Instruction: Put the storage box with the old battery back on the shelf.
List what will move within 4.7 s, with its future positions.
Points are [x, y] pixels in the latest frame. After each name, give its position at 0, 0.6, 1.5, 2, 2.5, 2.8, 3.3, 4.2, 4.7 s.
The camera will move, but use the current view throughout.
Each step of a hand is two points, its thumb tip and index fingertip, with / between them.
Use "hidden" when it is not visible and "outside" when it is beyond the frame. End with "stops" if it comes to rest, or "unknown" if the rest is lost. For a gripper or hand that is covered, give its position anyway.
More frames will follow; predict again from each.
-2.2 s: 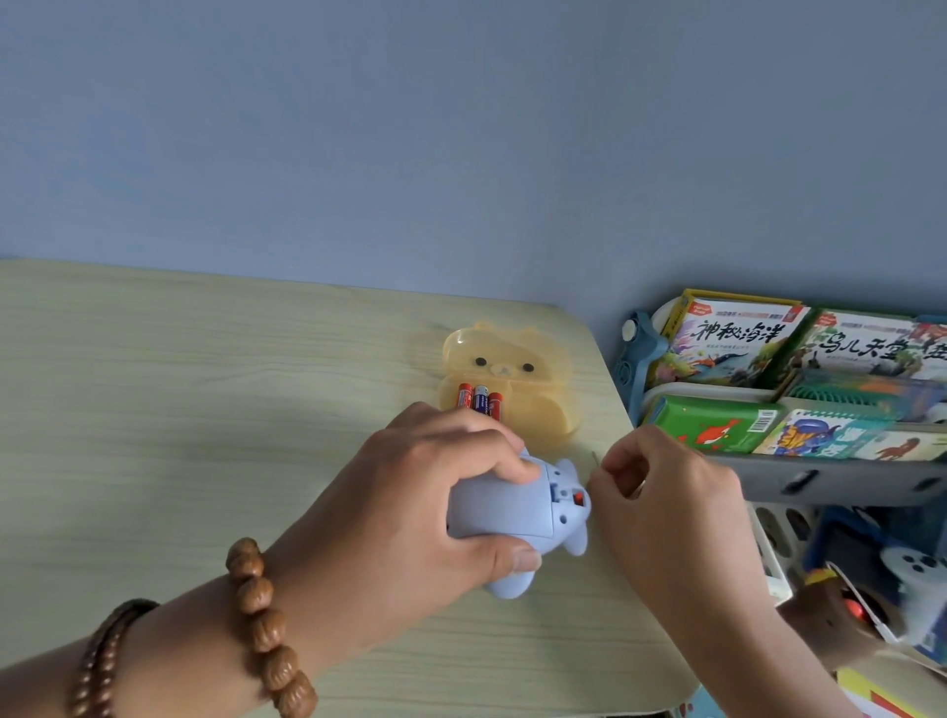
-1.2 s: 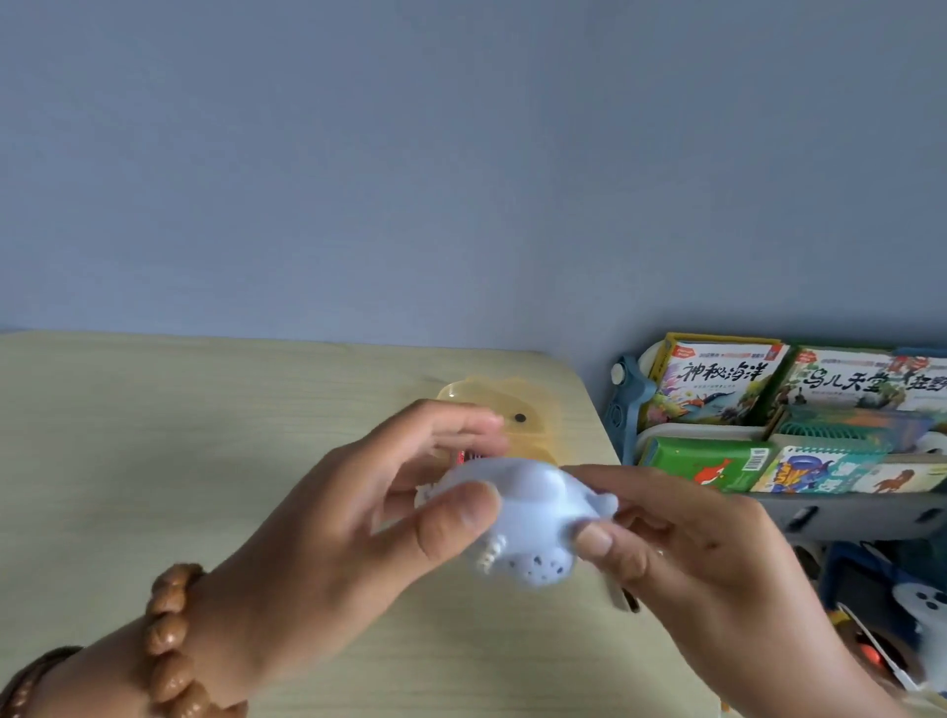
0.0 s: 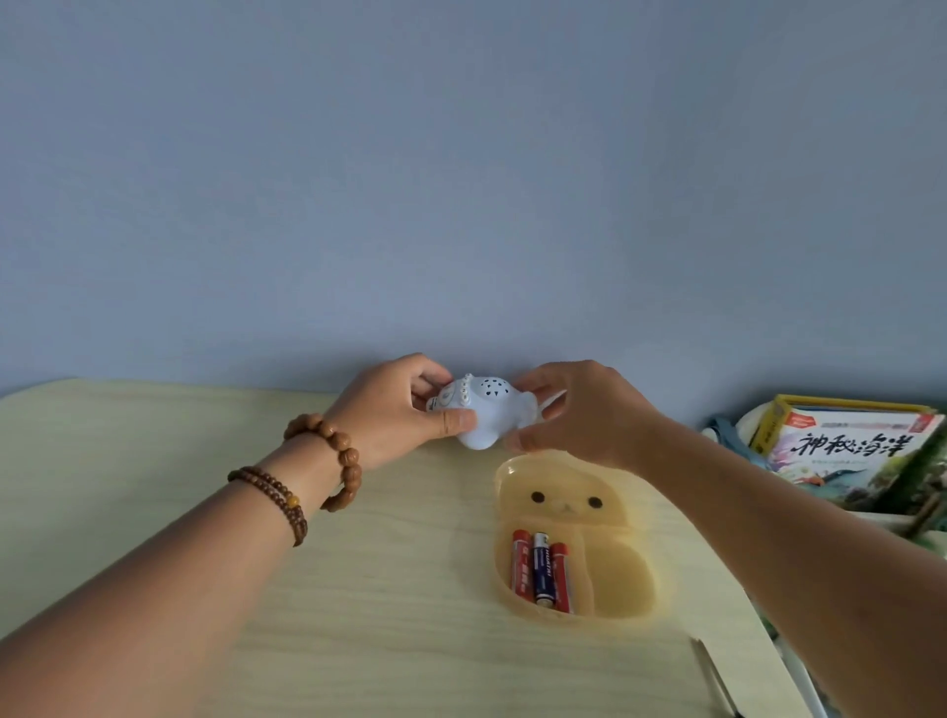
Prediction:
yellow bear storage box with batteries: [577, 563] [577, 563] outside outside outside outside hidden hidden hidden
left hand: [474, 422]/[453, 386] [467, 431]/[443, 382] outside outside/[526, 645] outside/[509, 659] outside/[566, 648] unknown
right hand: [512, 444]/[510, 398] [572, 418]/[574, 424] [674, 682]/[657, 668] outside outside outside/[564, 688] unknown

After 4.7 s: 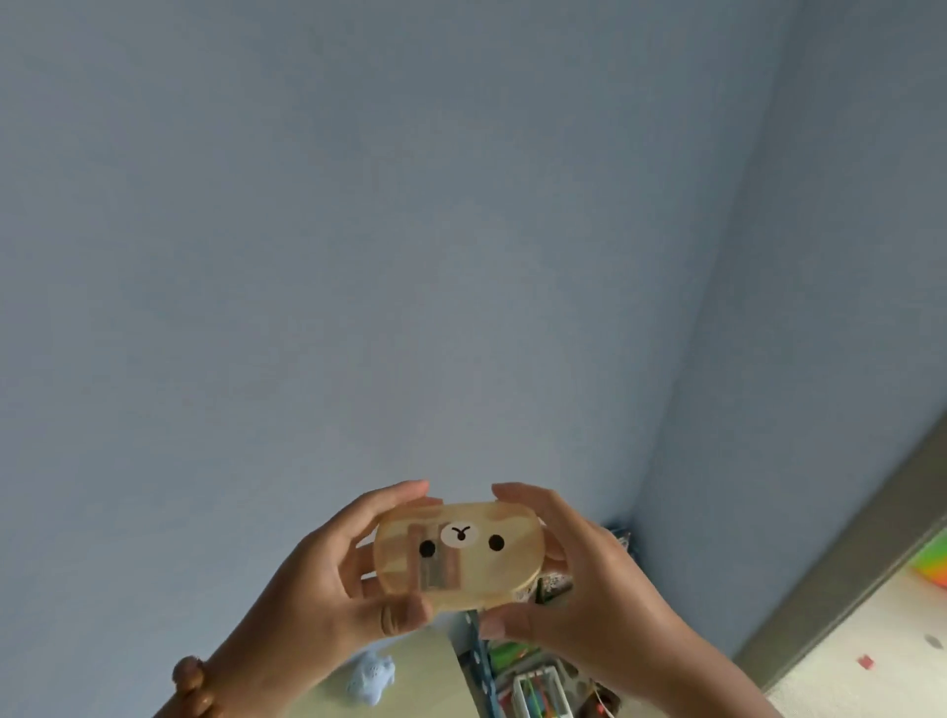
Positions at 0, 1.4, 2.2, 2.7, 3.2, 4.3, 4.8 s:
yellow bear storage box with batteries: [459, 554] [410, 712] [884, 573] outside outside outside outside
left hand: [436, 622]/[431, 494] outside/[396, 689] [877, 644]/[827, 503] outside outside outside outside
right hand: [476, 638]/[490, 488] outside outside unknown

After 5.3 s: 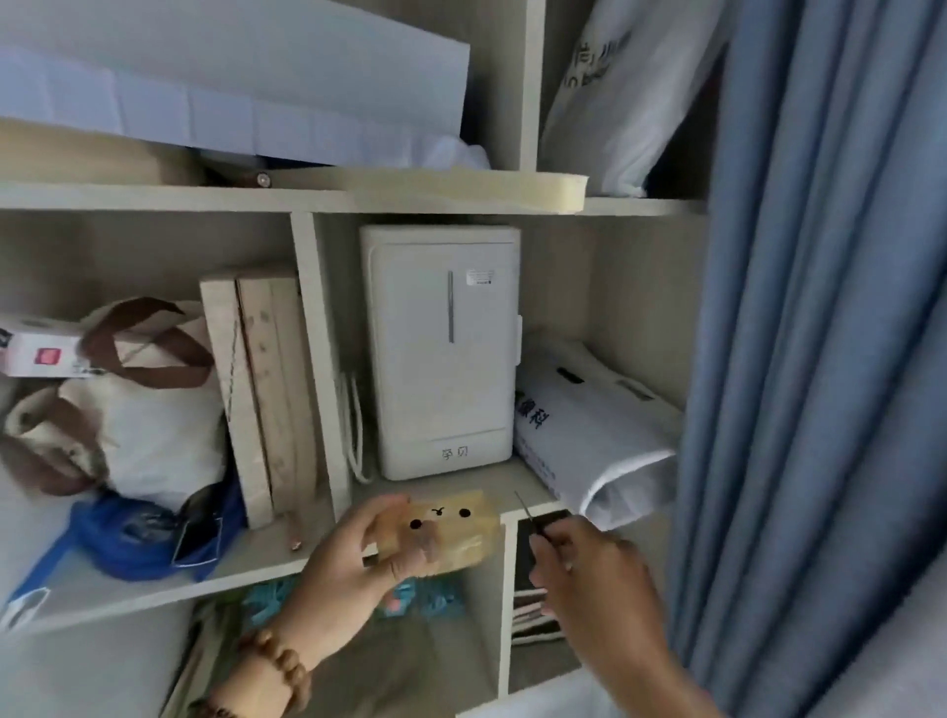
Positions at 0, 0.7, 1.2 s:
yellow bear storage box with batteries: [436, 533] [438, 501] [433, 499]
small black-handled screwdriver: [534, 526] [503, 487] [507, 486]
left hand: [427, 554]/[415, 501] [422, 506]/[400, 461] [419, 503]/[392, 463]
right hand: [534, 534]/[544, 547] [508, 481]/[510, 495] [506, 478]/[512, 490]

